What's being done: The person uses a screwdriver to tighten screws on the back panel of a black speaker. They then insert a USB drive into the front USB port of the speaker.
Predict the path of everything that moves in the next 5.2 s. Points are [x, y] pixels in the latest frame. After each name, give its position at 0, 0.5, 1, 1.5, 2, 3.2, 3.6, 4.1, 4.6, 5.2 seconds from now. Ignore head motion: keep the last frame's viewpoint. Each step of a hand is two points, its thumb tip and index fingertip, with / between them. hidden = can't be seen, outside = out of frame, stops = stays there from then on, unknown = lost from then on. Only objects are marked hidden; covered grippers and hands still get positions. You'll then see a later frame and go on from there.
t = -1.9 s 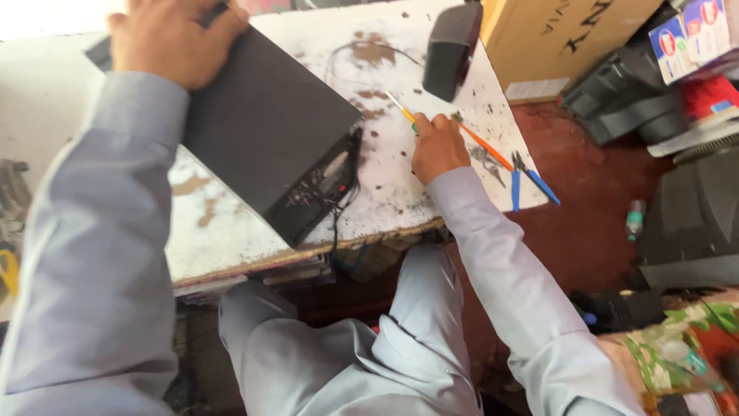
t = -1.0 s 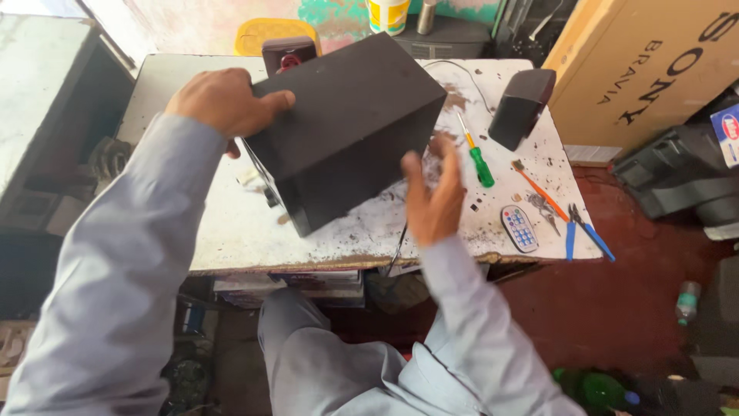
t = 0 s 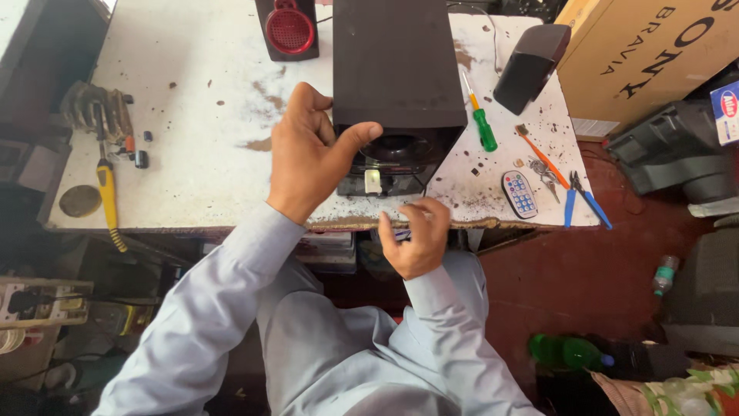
left hand: [377, 126]/[330, 115] [359, 142]/[335, 122] [305, 188]/[306, 196] [308, 187]/[308, 195] [315, 186]/[313, 196] stops
right hand: [384, 211]/[406, 200] [378, 198]/[396, 186] [377, 197]/[395, 187] [379, 196]/[396, 188] [381, 196]/[400, 186] [383, 197]/[404, 186] [388, 197]/[405, 186] [382, 195]/[402, 186] [383, 196]/[390, 187] [388, 193]/[403, 188]

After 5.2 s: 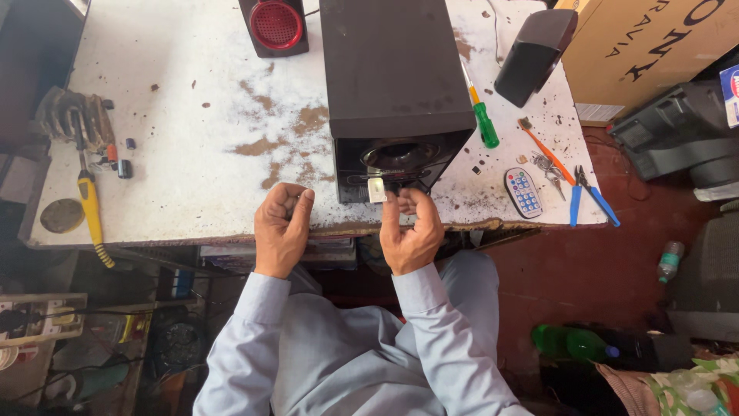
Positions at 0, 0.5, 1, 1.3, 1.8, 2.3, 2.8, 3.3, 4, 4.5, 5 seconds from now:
left hand: [310, 190]/[308, 200] [312, 189]/[310, 198] [314, 187]/[311, 195] [312, 187]/[311, 195] [314, 188]/[313, 196] [321, 193]/[321, 199] [355, 196]/[364, 200] [364, 189]/[376, 201] [362, 184]/[373, 200] [364, 184]/[374, 202] [370, 184]/[380, 201]

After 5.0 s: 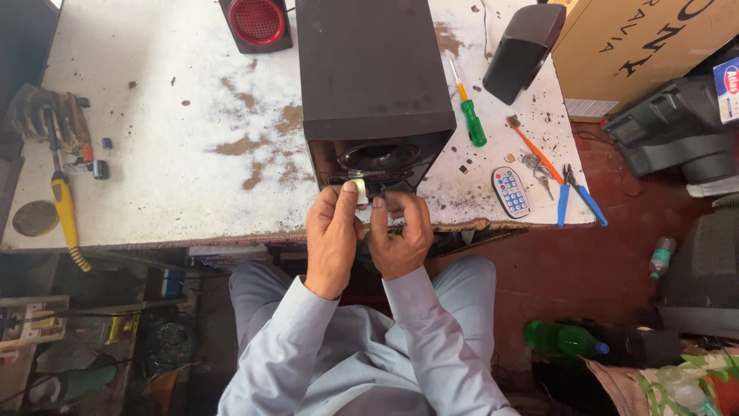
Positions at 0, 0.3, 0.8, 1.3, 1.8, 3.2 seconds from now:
small silver USB drive: [359, 191] [359, 189] [359, 187] [352, 205] [240, 167] [235, 171]
left hand: [347, 187]/[358, 204] [347, 183]/[361, 200] [352, 180]/[357, 195] [343, 209]/[351, 214] [248, 164]/[232, 147] [103, 290]/[107, 289]
right hand: [377, 199]/[386, 196] [382, 203]/[389, 201] [393, 214]/[397, 210] [404, 218]/[408, 212] [382, 204]/[392, 192] [416, 272]/[420, 272]

